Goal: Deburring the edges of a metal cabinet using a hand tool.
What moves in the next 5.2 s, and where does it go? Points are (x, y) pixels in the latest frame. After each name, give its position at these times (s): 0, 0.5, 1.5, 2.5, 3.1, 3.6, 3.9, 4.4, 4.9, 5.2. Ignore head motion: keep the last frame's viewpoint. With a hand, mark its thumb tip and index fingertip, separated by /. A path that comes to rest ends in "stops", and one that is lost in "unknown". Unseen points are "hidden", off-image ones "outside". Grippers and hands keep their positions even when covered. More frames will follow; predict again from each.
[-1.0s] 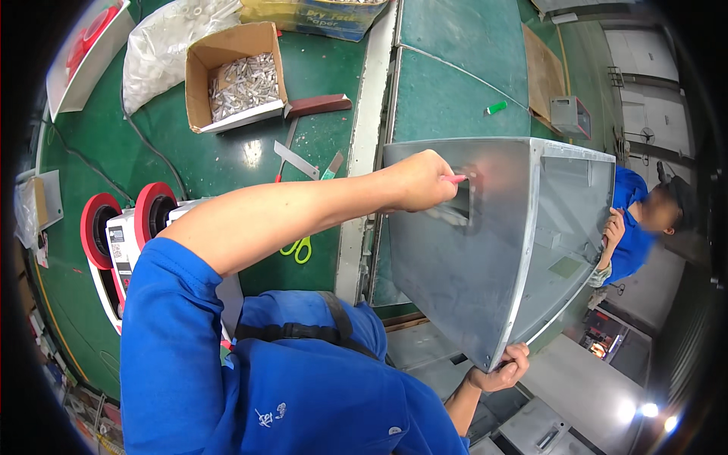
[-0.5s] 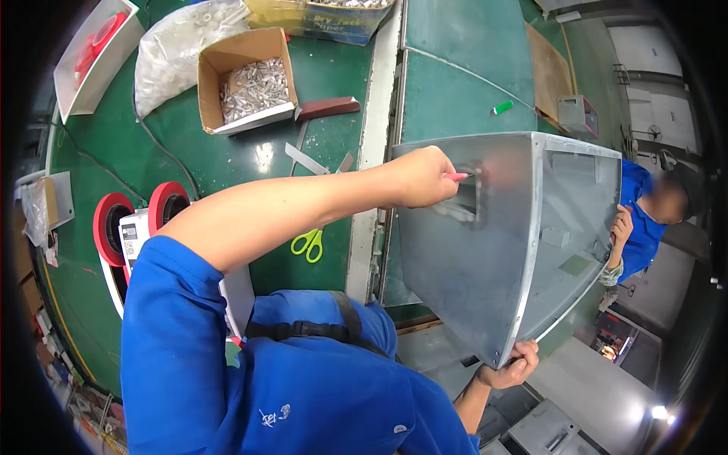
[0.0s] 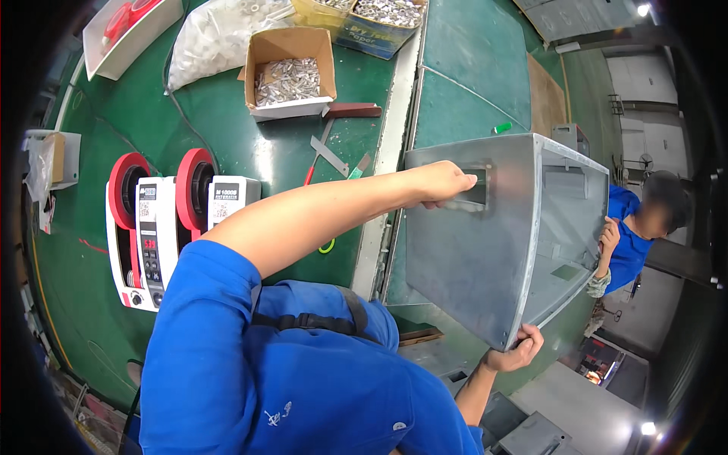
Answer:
pink utility knife: (470, 177) (475, 188) (488, 200) hidden hidden (472, 184) hidden hidden hidden hidden
left hand: (476, 186)/(460, 200) (488, 159)/(489, 166) (475, 204)/(469, 195) (476, 195)/(468, 195) (480, 194)/(471, 191) (462, 189)/(457, 184) (482, 181)/(474, 188) (484, 173)/(474, 177) (474, 210)/(472, 209) (464, 214)/(463, 209)

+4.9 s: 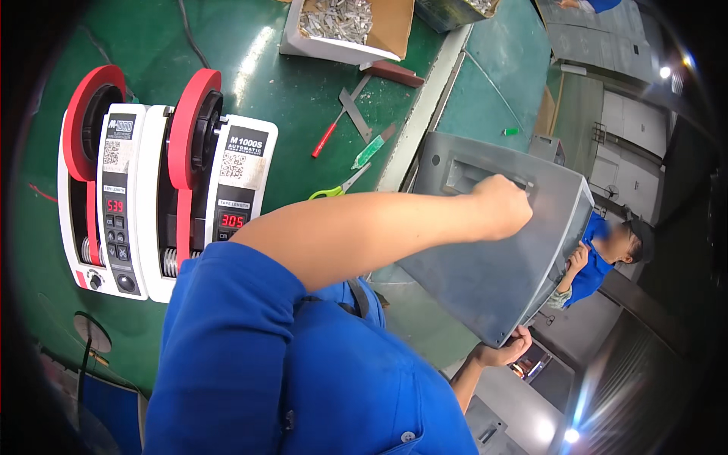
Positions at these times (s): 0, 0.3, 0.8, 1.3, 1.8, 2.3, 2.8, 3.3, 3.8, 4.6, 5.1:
pink utility knife: hidden hidden hidden hidden (386, 122) (352, 108) stops
red-handled metal file: (339, 117) (339, 117) (339, 117) (339, 117) (339, 117) (339, 117) (314, 134) (318, 127) (320, 119) (324, 106) (320, 125)
left hand: (501, 216)/(497, 214) (490, 217)/(488, 211) (496, 228)/(498, 215) (441, 184)/(453, 176) (390, 138)/(392, 115) (334, 138)/(330, 121) (289, 164)/(288, 156) (311, 139)/(312, 137) (333, 115)/(326, 108) (333, 107)/(318, 104) (337, 108)/(323, 104)
right hand: (522, 341)/(519, 326) (522, 342)/(519, 327) (522, 342)/(519, 326) (523, 342)/(520, 326) (519, 343)/(518, 327) (514, 344)/(516, 328) (510, 343)/(513, 328) (510, 340)/(513, 325) (507, 341)/(511, 327) stops

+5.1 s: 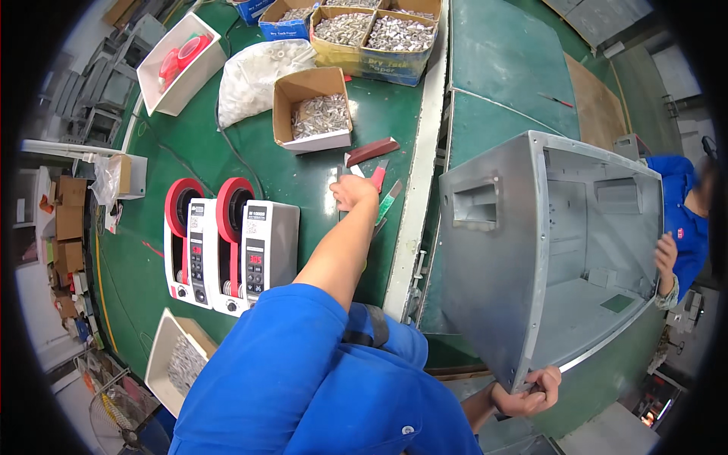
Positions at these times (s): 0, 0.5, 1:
left hand: (359, 181)/(350, 181) (362, 181)/(353, 182) (389, 177)/(390, 176)
right hand: (539, 392)/(542, 377) (539, 392)/(548, 375) (553, 389)/(555, 367)

